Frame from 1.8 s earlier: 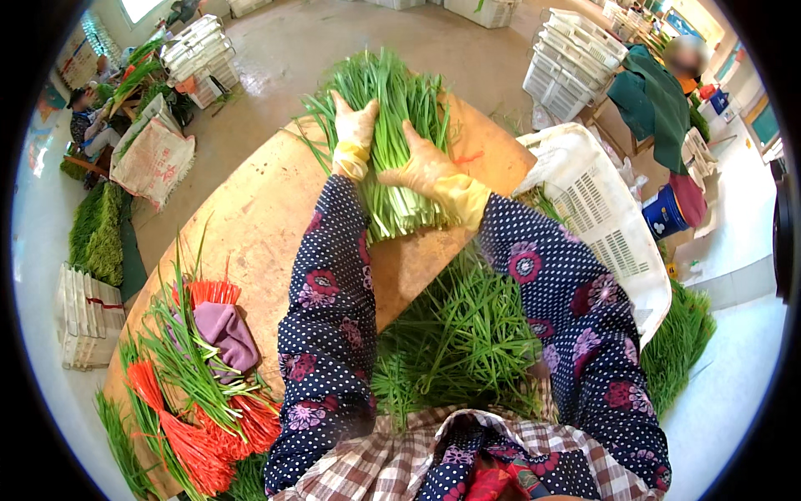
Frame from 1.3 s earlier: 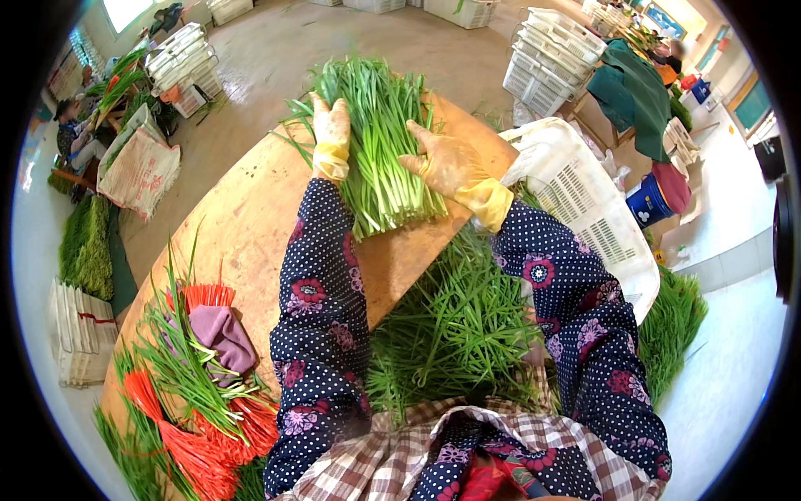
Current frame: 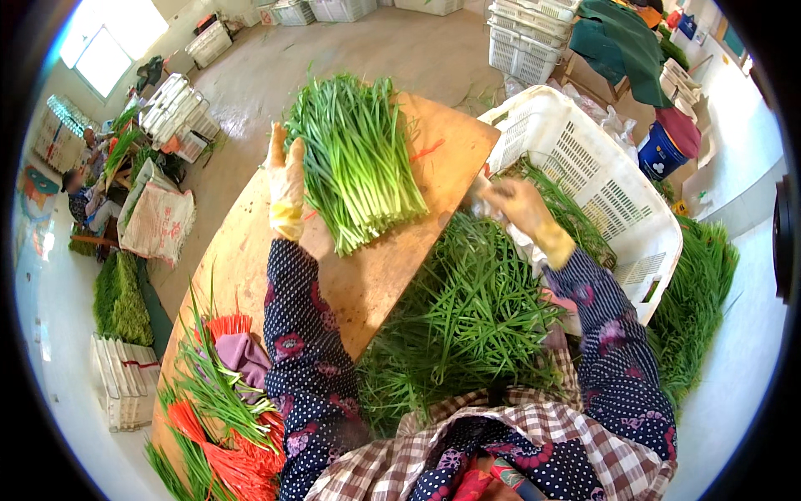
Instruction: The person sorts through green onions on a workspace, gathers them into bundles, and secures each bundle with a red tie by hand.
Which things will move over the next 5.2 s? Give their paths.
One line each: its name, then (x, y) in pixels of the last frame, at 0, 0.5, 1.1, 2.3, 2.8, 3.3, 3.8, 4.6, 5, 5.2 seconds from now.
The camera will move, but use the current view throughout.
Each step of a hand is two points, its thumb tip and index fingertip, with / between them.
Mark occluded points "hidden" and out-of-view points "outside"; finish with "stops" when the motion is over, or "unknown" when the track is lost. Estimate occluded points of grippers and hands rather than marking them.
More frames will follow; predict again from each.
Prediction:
red tie: (427, 150) (430, 152) (425, 144) hidden hidden hidden hidden hidden (344, 186) (343, 181)
left hand: (297, 138)/(277, 122) (349, 130)/(351, 104) (419, 153)/(421, 148) (268, 157)/(269, 144) (312, 212)/(309, 213) (324, 182)/(328, 187) (325, 182)/(332, 186) (336, 181)/(343, 186) (323, 178)/(343, 184) (326, 174)/(344, 179)
right hand: (485, 197)/(483, 197) (447, 144)/(443, 140) (428, 149)/(430, 148) (414, 142)/(407, 128) (410, 146)/(401, 131) (350, 181)/(339, 158) (335, 184)/(329, 177) (350, 187)/(346, 176) stops

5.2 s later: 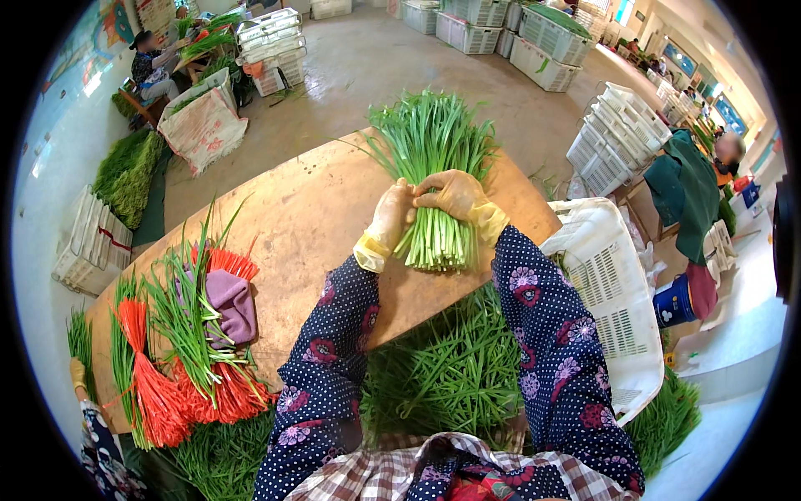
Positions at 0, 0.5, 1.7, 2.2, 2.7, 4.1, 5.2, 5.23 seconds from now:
bundle of green onions: (434, 173) (434, 175) (486, 178) (477, 185) (488, 190) (462, 142) (434, 141) (432, 140)
red tie: (416, 194) hidden hidden (430, 215) (448, 219) hidden hidden hidden
left hand: (399, 179)/(413, 192) (394, 185)/(391, 193) (439, 236)/(418, 171) (436, 249)/(408, 170) (460, 252)/(424, 188) (433, 274)/(365, 218) (416, 259)/(405, 203) (417, 259)/(406, 203)
right hand: (418, 203)/(420, 194) (426, 191)/(429, 189) (444, 219)/(447, 223) (441, 221)/(444, 228) (459, 235)/(460, 238) (446, 236)/(448, 219) (431, 227)/(433, 215) (431, 227)/(433, 216)

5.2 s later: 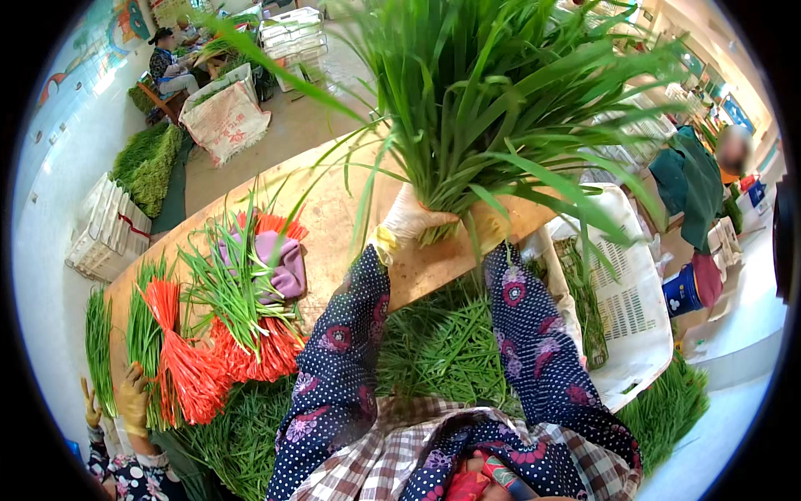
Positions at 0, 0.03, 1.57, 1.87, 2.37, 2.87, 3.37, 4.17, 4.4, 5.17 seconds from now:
bundle of green onions: (469, 125) (468, 125) (490, 130) (495, 129) (495, 130) (411, 212) (412, 223) (405, 214) (414, 210) (408, 218)
red tie: hidden hidden hidden (457, 221) (469, 223) (482, 226) (473, 256) (455, 237) (460, 237) (449, 251)
left hand: (458, 220)/(446, 175) (458, 221)/(447, 176) (461, 240)/(436, 179) (488, 236)/(467, 182) (482, 238)/(463, 192) (457, 239)/(479, 220) (437, 295)/(430, 283) (427, 229)/(444, 239) (463, 233)/(458, 237) (439, 264)/(435, 257)
right hand: (464, 202)/(465, 192) (464, 202)/(464, 193) (463, 212)/(461, 206) (483, 209)/(482, 204) (491, 209)/(484, 204) (487, 217)/(491, 221) (487, 231)/(488, 224) (473, 223)/(475, 222) stops

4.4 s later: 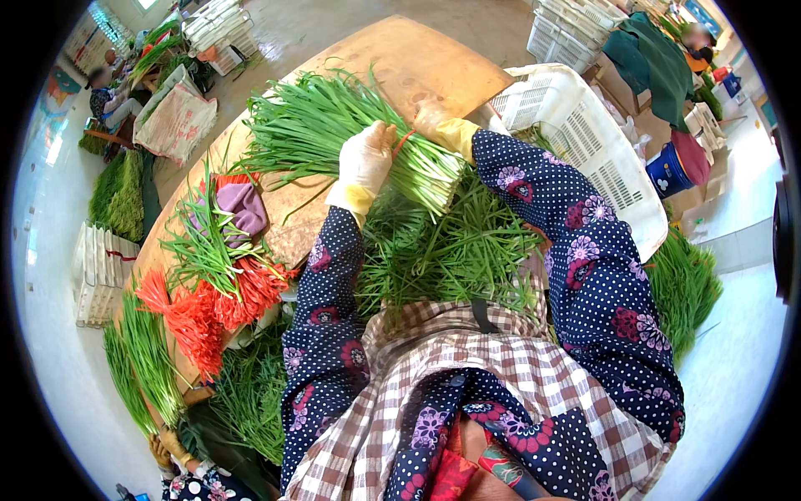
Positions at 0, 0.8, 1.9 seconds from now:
red tie: (403, 143) (393, 157) (396, 162)
left hand: (383, 126)/(383, 133) (371, 162)/(366, 158) (324, 176)/(336, 174)

